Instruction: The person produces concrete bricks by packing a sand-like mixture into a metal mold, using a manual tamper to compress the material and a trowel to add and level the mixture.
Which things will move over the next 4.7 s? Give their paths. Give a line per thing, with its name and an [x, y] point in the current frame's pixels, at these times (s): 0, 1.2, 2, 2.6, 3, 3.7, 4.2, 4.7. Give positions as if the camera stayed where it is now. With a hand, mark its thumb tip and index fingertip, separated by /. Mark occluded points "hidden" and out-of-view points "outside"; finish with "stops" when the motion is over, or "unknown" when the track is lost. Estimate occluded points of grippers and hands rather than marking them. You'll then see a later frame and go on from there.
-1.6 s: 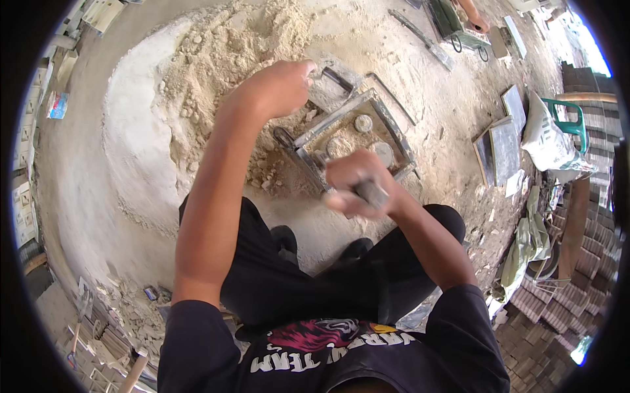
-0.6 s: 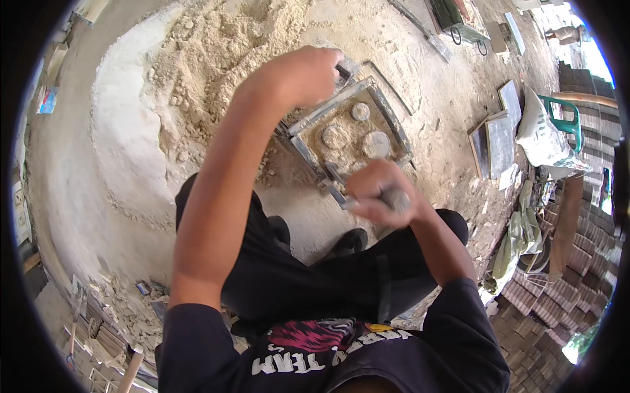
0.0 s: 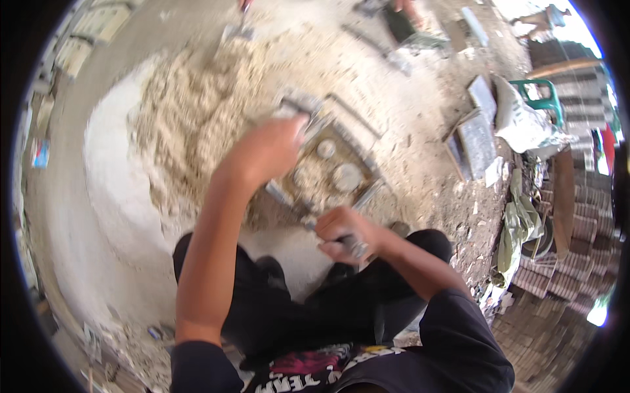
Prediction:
metal tamper with block head: [341, 241] hidden hidden hidden hidden hidden hidden [537, 82]

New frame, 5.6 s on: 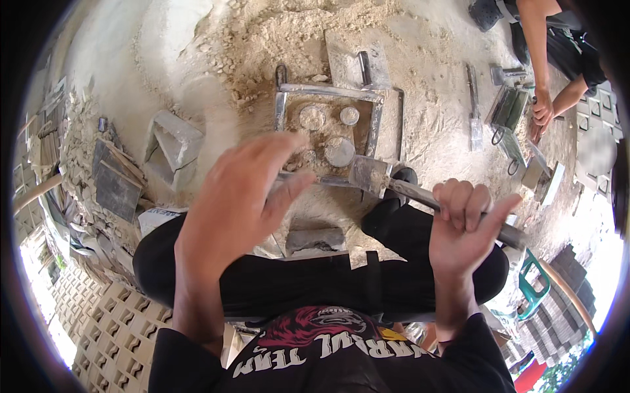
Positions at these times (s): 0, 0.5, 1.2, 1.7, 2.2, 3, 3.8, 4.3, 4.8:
metal tamper with block head: [425, 196] [398, 198] [312, 99] [287, 105] [302, 132] [306, 167] [317, 186] [314, 188] [297, 182]
left hand: [306, 173]/[296, 142] [261, 77]/[258, 86] [274, 129]/[281, 136] [264, 133]/[278, 141] [265, 133]/[277, 140] [263, 129]/[276, 133] stops
right hand: [514, 192]/[472, 224] [431, 141]/[417, 186] [305, 58]/[311, 97] [287, 54]/[294, 96] [296, 99]/[299, 134] [285, 146]/[296, 174] [301, 158]/[303, 183] [295, 160]/[298, 185] [292, 150]/[294, 179]

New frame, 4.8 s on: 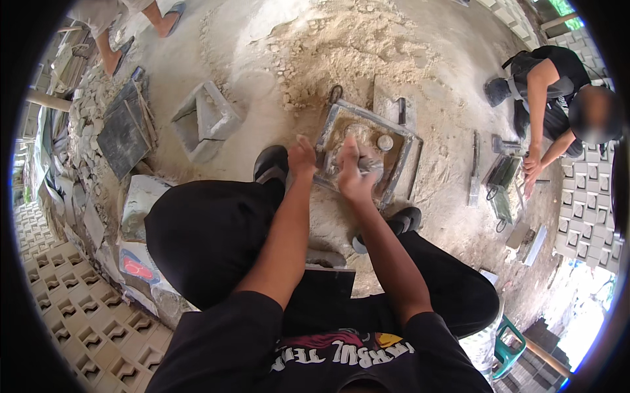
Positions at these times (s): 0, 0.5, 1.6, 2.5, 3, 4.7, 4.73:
metal tamper with block head: [356, 163] [358, 142] [376, 105] [375, 130] [372, 139] [366, 153] [367, 156]
left hand: [301, 134]/[305, 147] [303, 133]/[306, 148] [303, 135]/[304, 147] [302, 136]/[304, 146] [305, 135]/[306, 147] [369, 98]/[355, 83] [362, 99]/[348, 84]
right hand: [363, 134]/[354, 160] [356, 111]/[351, 140] [386, 66]/[378, 98] [378, 98]/[372, 127] [378, 109]/[367, 140] [350, 129]/[345, 147] [352, 129]/[346, 147]

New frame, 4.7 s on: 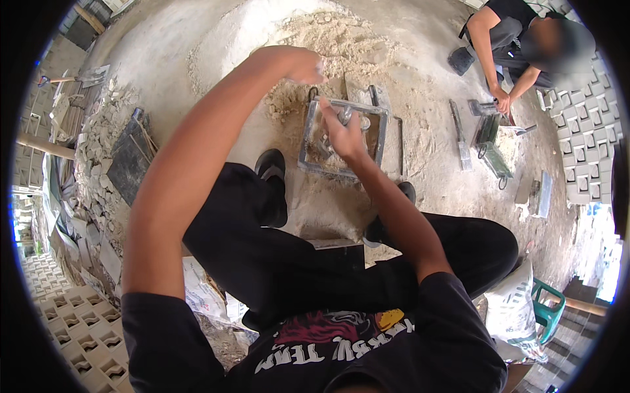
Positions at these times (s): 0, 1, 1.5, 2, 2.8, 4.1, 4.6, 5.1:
metal tamper with block head: [341, 124] [331, 133] [341, 130] [348, 128] [362, 125] [393, 141] [365, 133] [354, 128]
left hand: [325, 80]/[313, 74] [320, 100]/[310, 97] [316, 123]/[308, 118] [323, 122]/[316, 117] [318, 127]/[315, 120] [350, 126]/[339, 118] [332, 126]/[329, 126] [302, 135]/[301, 132]
right hand: [321, 104]/[322, 122] [306, 119]/[306, 131] [318, 119]/[320, 133] [328, 119]/[330, 129] [340, 106]/[338, 119] [378, 117]/[385, 143] [348, 116]/[347, 136] [334, 107]/[339, 127]

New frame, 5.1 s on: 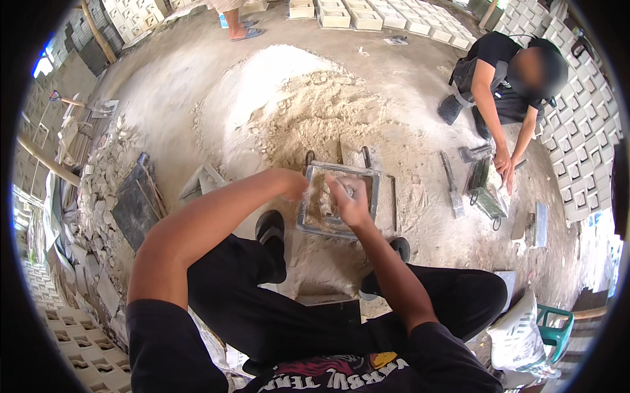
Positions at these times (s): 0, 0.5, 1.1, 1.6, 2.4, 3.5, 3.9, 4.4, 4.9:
metal tamper with block head: [345, 196] [334, 194] [315, 197] [329, 199] [313, 200] [352, 202] [347, 191] [340, 202] [336, 201]
left hand: [298, 200]/[298, 196] [297, 198]/[299, 196] [296, 199]/[305, 193] [310, 193]/[321, 195] [287, 191]/[291, 187] [300, 190]/[305, 191] [301, 192]/[311, 192] [306, 192]/[310, 193] [305, 180]/[308, 179]
right hand: [326, 178]/[331, 196] [316, 175]/[317, 194] [297, 182]/[311, 202] [311, 181]/[319, 203] [292, 188]/[306, 207] [330, 187]/[340, 206] [327, 170]/[338, 194] [324, 185]/[334, 205] [321, 187]/[332, 203]

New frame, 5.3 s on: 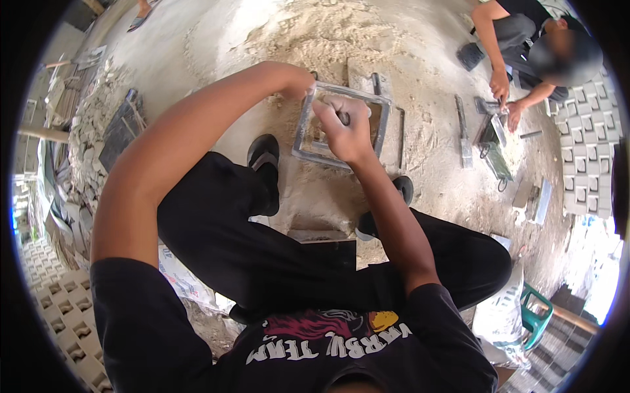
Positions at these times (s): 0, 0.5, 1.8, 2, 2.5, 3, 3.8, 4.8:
metal tamper with block head: [337, 125] [329, 120] [319, 122] [314, 125] [328, 119] [336, 125] [366, 131] [384, 136]
left hand: [297, 96]/[301, 97] [295, 98]/[298, 97] [292, 92]/[295, 94] [293, 94]/[297, 96] [287, 100]/[291, 100] [294, 100]/[298, 101] [312, 96]/[316, 100] [325, 100]/[329, 99]
right hand: [312, 103]/[327, 125] [304, 99]/[317, 123] [295, 109]/[308, 124] [294, 113]/[307, 129] [310, 105]/[322, 121] [319, 109]/[329, 129] [348, 113]/[369, 132] [373, 109]/[380, 133]

